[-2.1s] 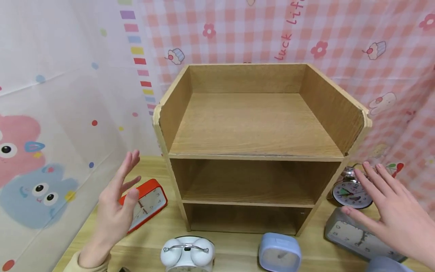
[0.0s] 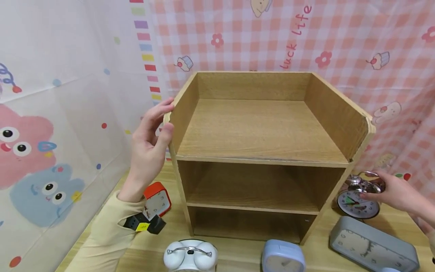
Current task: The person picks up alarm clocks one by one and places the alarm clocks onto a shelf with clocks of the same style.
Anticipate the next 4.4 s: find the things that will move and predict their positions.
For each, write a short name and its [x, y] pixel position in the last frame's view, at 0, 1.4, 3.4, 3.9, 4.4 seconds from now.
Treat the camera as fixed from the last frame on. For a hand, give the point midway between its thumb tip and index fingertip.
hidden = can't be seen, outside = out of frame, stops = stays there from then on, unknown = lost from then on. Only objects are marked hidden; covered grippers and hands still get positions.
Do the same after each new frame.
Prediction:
silver twin-bell alarm clock: [360, 197] [358, 197] hidden hidden [333, 189]

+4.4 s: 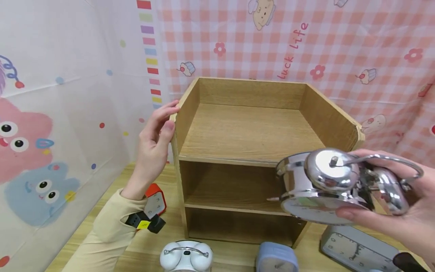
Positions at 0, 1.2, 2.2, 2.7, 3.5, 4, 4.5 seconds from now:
silver twin-bell alarm clock: [330, 187] [240, 111] [218, 109] [217, 108] [214, 108] stops
right hand: [339, 182] [241, 99] [220, 101] [220, 102] [217, 100] [216, 94] unknown

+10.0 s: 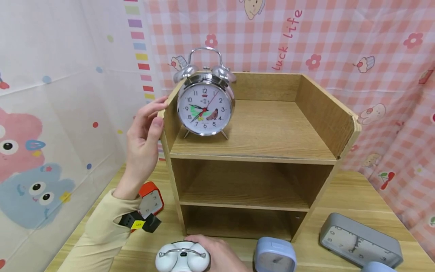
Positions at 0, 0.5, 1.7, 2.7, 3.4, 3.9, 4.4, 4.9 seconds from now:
white twin-bell alarm clock: [183, 262] [200, 254] [263, 199] [308, 135] [307, 111] [305, 109] [302, 110] [299, 112]
right hand: [186, 250] [202, 243] [268, 194] [322, 130] [313, 99] [309, 97] [304, 99] [301, 100]

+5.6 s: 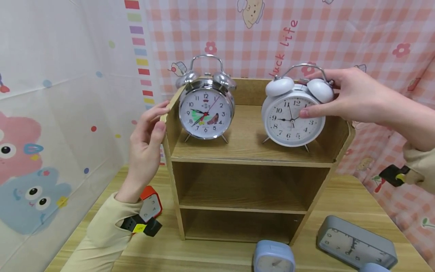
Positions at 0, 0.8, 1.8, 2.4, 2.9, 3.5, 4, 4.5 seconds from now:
right hand: [298, 102] [298, 91] [368, 127] [352, 184] [342, 212] [348, 227] [349, 235] [349, 228]

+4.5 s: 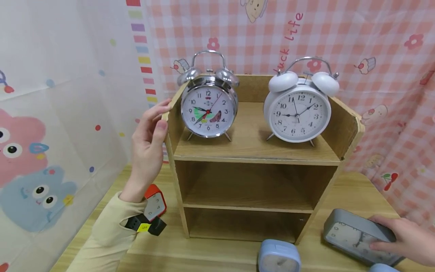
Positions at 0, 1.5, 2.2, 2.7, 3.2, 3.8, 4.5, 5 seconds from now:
gray rectangular alarm clock: [364, 239] hidden [321, 248] [289, 239] [260, 223] [237, 204] [224, 193] [216, 189]

